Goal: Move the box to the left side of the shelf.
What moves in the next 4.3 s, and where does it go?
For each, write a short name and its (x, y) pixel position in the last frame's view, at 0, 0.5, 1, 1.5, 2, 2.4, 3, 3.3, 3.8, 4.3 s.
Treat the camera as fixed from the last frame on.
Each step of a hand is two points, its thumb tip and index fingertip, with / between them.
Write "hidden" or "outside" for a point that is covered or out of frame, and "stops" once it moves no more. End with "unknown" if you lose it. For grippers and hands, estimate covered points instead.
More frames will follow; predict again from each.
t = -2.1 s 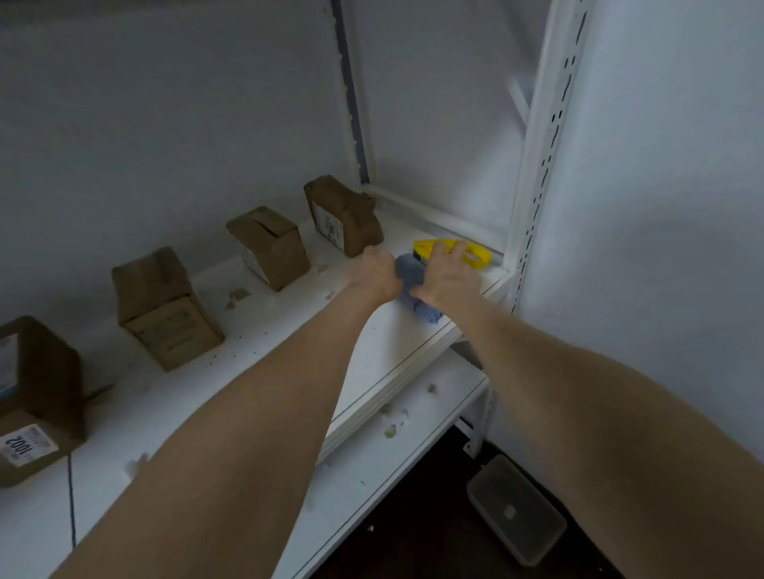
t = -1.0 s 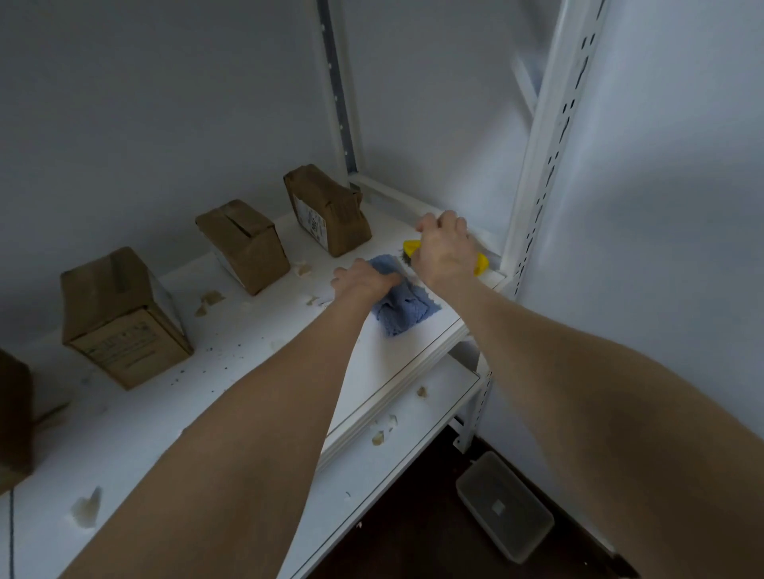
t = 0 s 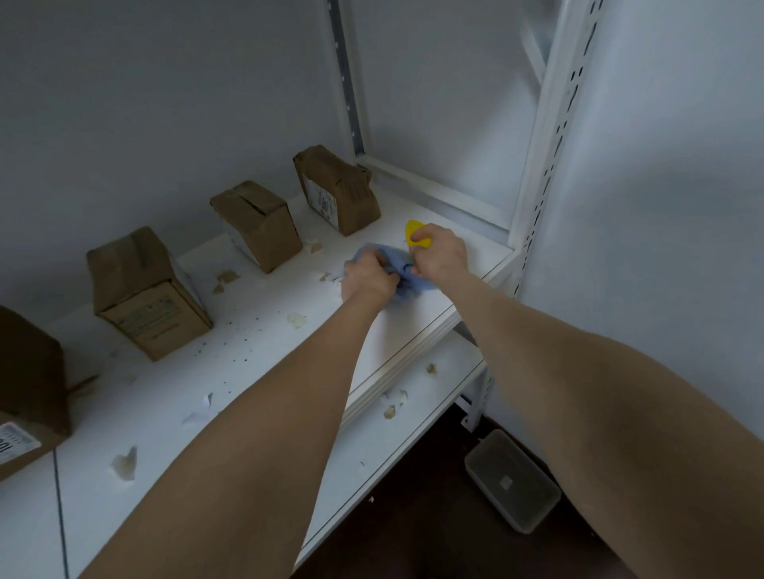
blue cloth: (396, 269) (399, 270) (457, 359) (404, 394) (367, 395) (352, 420) (352, 485) (352, 477) (355, 472) (350, 462)
yellow scrub brush: (419, 235) (444, 243) (506, 324) (422, 359) (380, 357) (361, 368) (357, 406) (357, 416) (347, 409) (361, 412)
left hand: (394, 273)/(379, 260) (426, 275)/(425, 277) (455, 361)/(471, 368) (400, 384)/(404, 384) (368, 382)/(358, 367) (348, 391)/(345, 386) (325, 441)/(310, 420) (332, 441)/(320, 420) (336, 439)/(329, 414) (321, 420)/(312, 410)
right hand: (415, 249)/(407, 240) (434, 239)/(434, 261) (486, 337)/(486, 333) (424, 360)/(417, 377) (379, 360)/(384, 378) (354, 373)/(363, 383) (360, 410)/(359, 399) (359, 422)/(355, 408) (352, 415)/(347, 407) (348, 396)/(346, 377)

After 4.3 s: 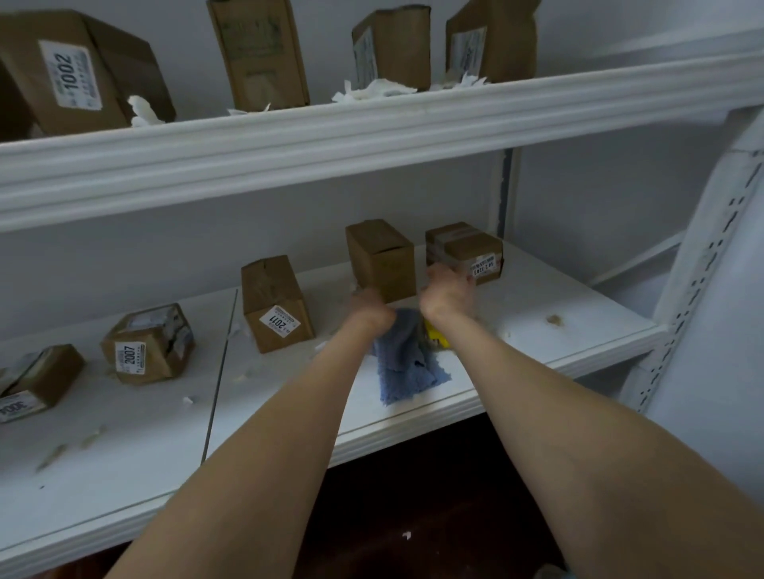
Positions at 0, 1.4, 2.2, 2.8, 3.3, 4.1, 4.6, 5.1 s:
plain brown cardboard box: (381, 258) (392, 246) (393, 252) (412, 249) (428, 251) stops
cardboard box labeled 2011: (276, 303) (276, 303) (276, 303) (276, 303) (275, 302) (290, 282) (280, 291) (280, 291)
small taped box labeled 2007: (148, 344) (148, 344) (148, 344) (148, 344) (148, 344) (148, 344) (148, 344) (162, 333)
left hand: (386, 308)/(378, 301) (409, 242)/(416, 242) (403, 240)/(401, 239) (408, 257)/(397, 251) (246, 285)/(227, 290) (282, 294)/(288, 292) (156, 297)/(157, 284) (134, 325)/(141, 335)
right hand: (430, 286)/(433, 269) (409, 236)/(423, 233) (410, 229)/(426, 231) (425, 233)/(433, 233) (280, 284)/(298, 298) (298, 284)/(314, 286) (218, 290)/(227, 281) (137, 324)/(159, 325)

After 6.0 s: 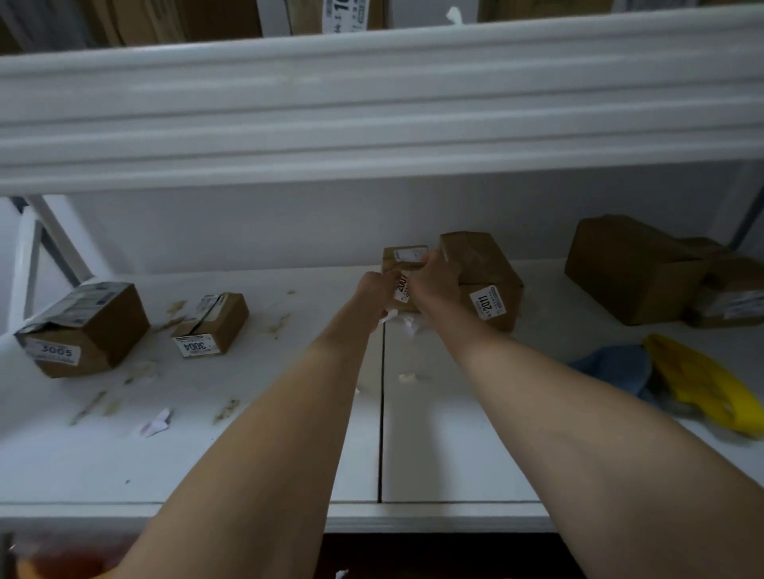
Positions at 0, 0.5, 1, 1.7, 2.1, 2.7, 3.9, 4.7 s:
small flat box labeled 3004: (210, 325) (210, 325) (236, 314) (460, 227) (462, 239) (466, 246) stops
cardboard box labeled 3005: (84, 328) (84, 328) (84, 328) (84, 328) (84, 328) (84, 328) (111, 317) (352, 272)
left hand: (400, 271)/(400, 283) (235, 307)/(221, 305) (220, 322)/(212, 323) (459, 231)/(459, 238) (445, 258)/(454, 268) (277, 302)/(279, 307) (77, 310)/(80, 320) (339, 263)/(345, 270)
right hand: (411, 269)/(420, 257) (280, 318)/(276, 316) (232, 328)/(234, 335) (488, 223)/(487, 234) (486, 243)/(509, 238) (310, 305)/(308, 309) (75, 319)/(80, 320) (341, 265)/(350, 263)

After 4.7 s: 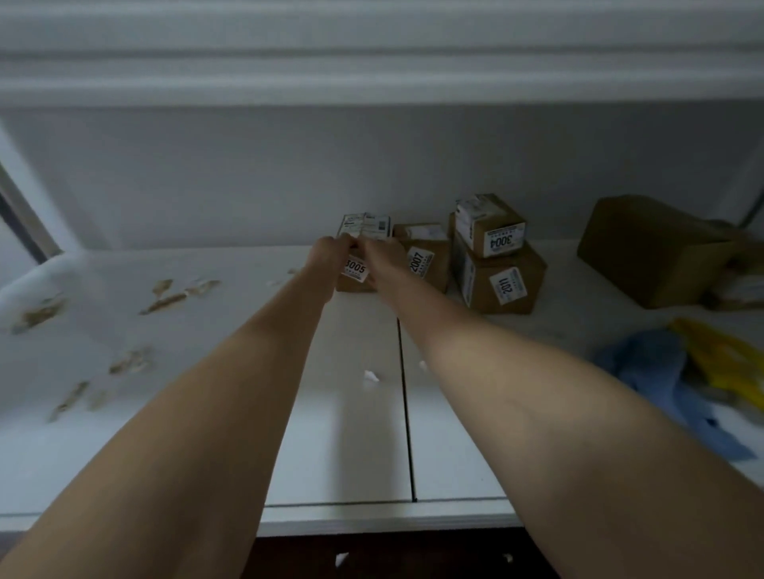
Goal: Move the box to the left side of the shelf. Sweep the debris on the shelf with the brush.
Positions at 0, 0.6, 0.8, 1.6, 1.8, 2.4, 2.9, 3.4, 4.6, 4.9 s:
blue cloth: (659, 381) (659, 381) (659, 381) (663, 374) (655, 354) (623, 351) (594, 355) (606, 363) (671, 388) (652, 382)
yellow scrub brush: (720, 362) (720, 362) (720, 362) (729, 327) outside outside (706, 313) (730, 327) (753, 355) outside
left hand: (351, 240)/(357, 248) (458, 253)/(456, 257) (598, 290)/(585, 288) (661, 339)/(651, 311) (646, 320)/(646, 285) (617, 327)/(614, 322) (594, 328)/(589, 323) (601, 333)/(594, 326) (677, 346)/(657, 344) (656, 338)/(639, 326)
right hand: (352, 242)/(360, 240) (504, 244)/(489, 250) (601, 241)/(587, 241) (741, 311)/(743, 320) outside outside (727, 323)/(728, 325) (749, 339)/(750, 340) outside outside

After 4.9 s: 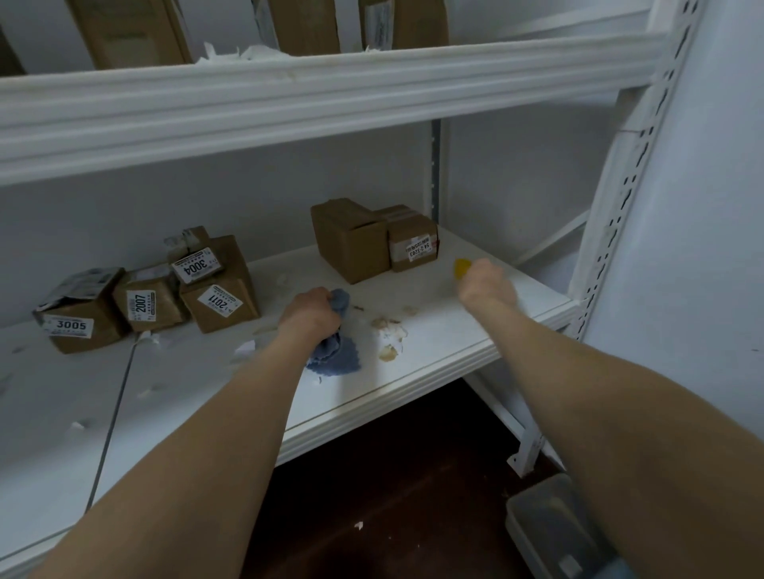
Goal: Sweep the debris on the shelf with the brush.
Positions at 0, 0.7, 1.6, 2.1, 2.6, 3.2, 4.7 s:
blue cloth: (334, 341) (330, 340) (312, 344) (285, 352) (246, 364) (248, 336) (299, 275)
yellow scrub brush: (464, 270) (429, 269) (394, 286) (362, 289) (303, 280) (277, 266) (423, 272)
left hand: (329, 309)/(326, 302) (326, 309)/(321, 307) (306, 312)/(301, 309) (279, 318)/(275, 325) (238, 322)/(223, 318) (237, 303)/(209, 290) (279, 273)/(275, 260)
right hand: (477, 275)/(477, 276) (442, 277)/(443, 279) (393, 296)/(398, 290) (368, 293)/(372, 294) (290, 271)/(312, 281) (274, 267)/(290, 261) (429, 288)/(436, 284)

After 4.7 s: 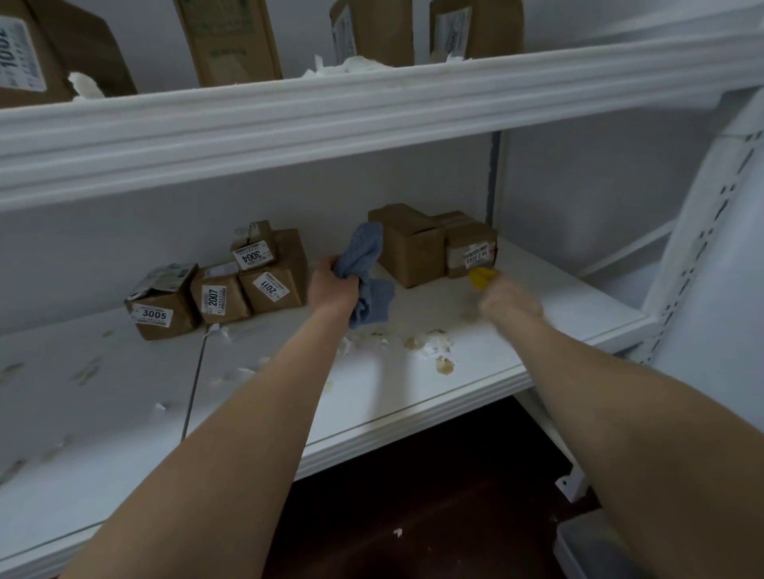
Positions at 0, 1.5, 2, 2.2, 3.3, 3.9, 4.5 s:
blue cloth: (364, 277) (610, 300) (587, 297) stops
yellow scrub brush: (483, 279) (455, 324) (431, 312) (442, 283) (457, 312) (427, 300) (352, 275)
left hand: (345, 275)/(341, 262) (449, 282)/(444, 263) (366, 312)/(366, 297) (370, 312)/(371, 296) (352, 317)/(356, 304) (304, 323)/(308, 311) (279, 306)/(290, 301)
right hand: (490, 296)/(496, 292) (549, 278)/(565, 263) (448, 331)/(447, 317) (463, 306)/(461, 300) (459, 319)/(460, 315) (429, 304)/(438, 302) (358, 276)/(367, 282)

